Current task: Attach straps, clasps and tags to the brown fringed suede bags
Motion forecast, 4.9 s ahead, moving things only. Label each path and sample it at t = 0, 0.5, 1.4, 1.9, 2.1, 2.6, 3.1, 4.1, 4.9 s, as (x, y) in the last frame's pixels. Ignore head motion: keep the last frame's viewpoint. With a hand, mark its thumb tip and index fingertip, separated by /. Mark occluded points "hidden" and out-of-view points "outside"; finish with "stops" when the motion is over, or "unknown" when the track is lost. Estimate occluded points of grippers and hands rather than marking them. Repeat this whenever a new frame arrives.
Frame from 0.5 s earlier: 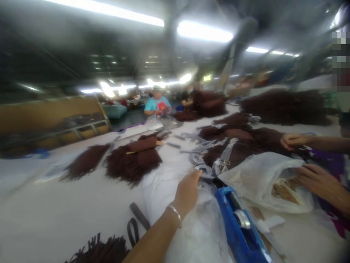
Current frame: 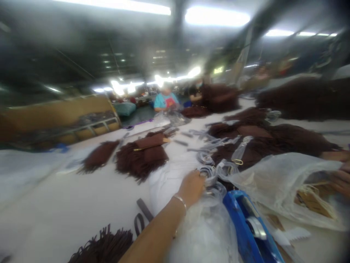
coiled strap in grey wrapping: (208, 175) outside hidden hidden hidden hidden hidden hidden hidden
brown fringed suede bag: (104, 250) outside outside outside outside outside outside outside outside

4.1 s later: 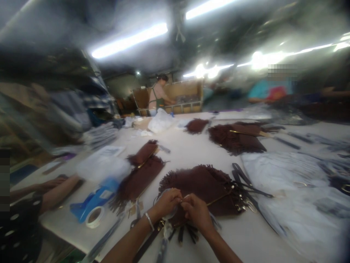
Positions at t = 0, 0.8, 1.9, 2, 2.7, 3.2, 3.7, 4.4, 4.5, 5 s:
coiled strap in grey wrapping: (168, 205) (167, 198) (167, 200) stops
left hand: (180, 200)/(182, 204) (185, 200)/(186, 202) (184, 204)/(188, 204) (184, 204)/(188, 204) (184, 205)/(187, 205) (185, 205)/(188, 205) stops

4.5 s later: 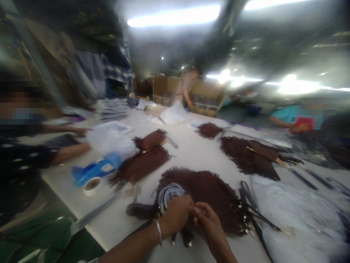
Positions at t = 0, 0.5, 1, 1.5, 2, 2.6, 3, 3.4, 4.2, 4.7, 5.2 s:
coiled strap in grey wrapping: (170, 197) (170, 197) (173, 201) (190, 250) outside (210, 246) (195, 223) (201, 229) (197, 240) (193, 224) hidden
brown fringed suede bag: (199, 192) (199, 191) (202, 195) (202, 200) (203, 197) (204, 195) (207, 196) (211, 198) (204, 197) (207, 199) (208, 200)
left hand: (192, 208)/(192, 210) (189, 209)/(191, 209) (171, 197)/(172, 183) (180, 234)/(171, 236) (184, 214)/(184, 208) (180, 203)/(185, 200) (182, 201)/(188, 198) (182, 197)/(188, 192) (183, 208)/(185, 207) (185, 208)/(188, 208) (188, 208)/(191, 210)
right hand: (196, 208)/(195, 209) (193, 206)/(195, 210) (200, 209)/(200, 207) (199, 249)/(198, 228) outside/(209, 248) (220, 236)/(207, 221) (206, 213)/(201, 207) (208, 218)/(202, 215) (206, 229)/(200, 209) (207, 214)/(200, 211) (196, 211)/(198, 202)

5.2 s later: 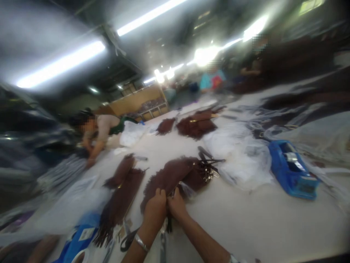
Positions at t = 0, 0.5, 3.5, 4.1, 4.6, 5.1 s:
brown cardboard hang tag: hidden hidden (327, 171) (286, 187) (223, 216) (184, 251)
right hand: (170, 197)/(171, 188) (170, 195)/(169, 190) (324, 167)/(326, 168) (281, 172)/(281, 172) (223, 212)/(218, 208) (185, 248)/(175, 237)

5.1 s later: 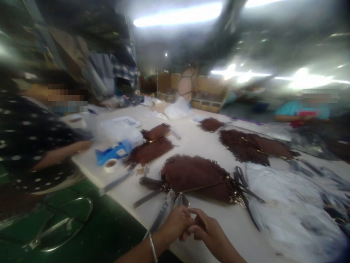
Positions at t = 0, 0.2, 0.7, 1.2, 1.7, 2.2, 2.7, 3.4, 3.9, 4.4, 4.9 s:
brown cardboard hang tag: (190, 229) (190, 224) hidden hidden hidden (179, 201) (177, 199) (178, 199) (178, 200) (165, 197) (167, 202)
left hand: (195, 221)/(191, 220) (186, 213)/(182, 213) (172, 195)/(173, 194) (168, 191)/(170, 196) (169, 194)/(170, 198) (166, 197)/(169, 198) (166, 198)/(171, 197) (170, 196)/(169, 193) (168, 191)/(170, 194) (161, 181)/(164, 186) (170, 188)/(170, 185)
right hand: (195, 230)/(188, 213) (189, 222)/(187, 221) (175, 186)/(175, 189) (175, 188)/(174, 191) (175, 190)/(175, 193) (175, 189)/(175, 193) (173, 188)/(172, 191) (173, 188)/(173, 193) (173, 189)/(172, 193) (172, 185)/(169, 188) (172, 183)/(172, 187)

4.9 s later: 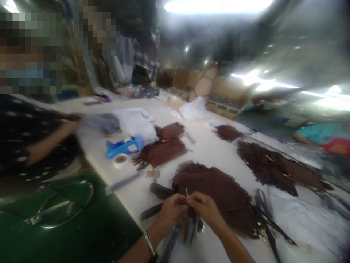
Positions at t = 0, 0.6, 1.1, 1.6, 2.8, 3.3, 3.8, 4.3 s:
brown fringed suede bag: (212, 193) (212, 193) (212, 193) (212, 193) (213, 195) (214, 194) (211, 183) (170, 149)
brown cardboard hang tag: (186, 227) (184, 231) (185, 231) hidden hidden (172, 203) hidden hidden
left hand: (188, 207)/(187, 202) (186, 204)/(182, 206) (186, 209)/(181, 211) (180, 210)/(184, 206) unknown
right hand: (190, 201)/(189, 205) (190, 201)/(187, 204) (195, 212)/(190, 208) (189, 231)/(183, 215) (196, 218)/(191, 220) (223, 215)/(219, 219) (215, 179)/(214, 186) (180, 174)/(179, 173)

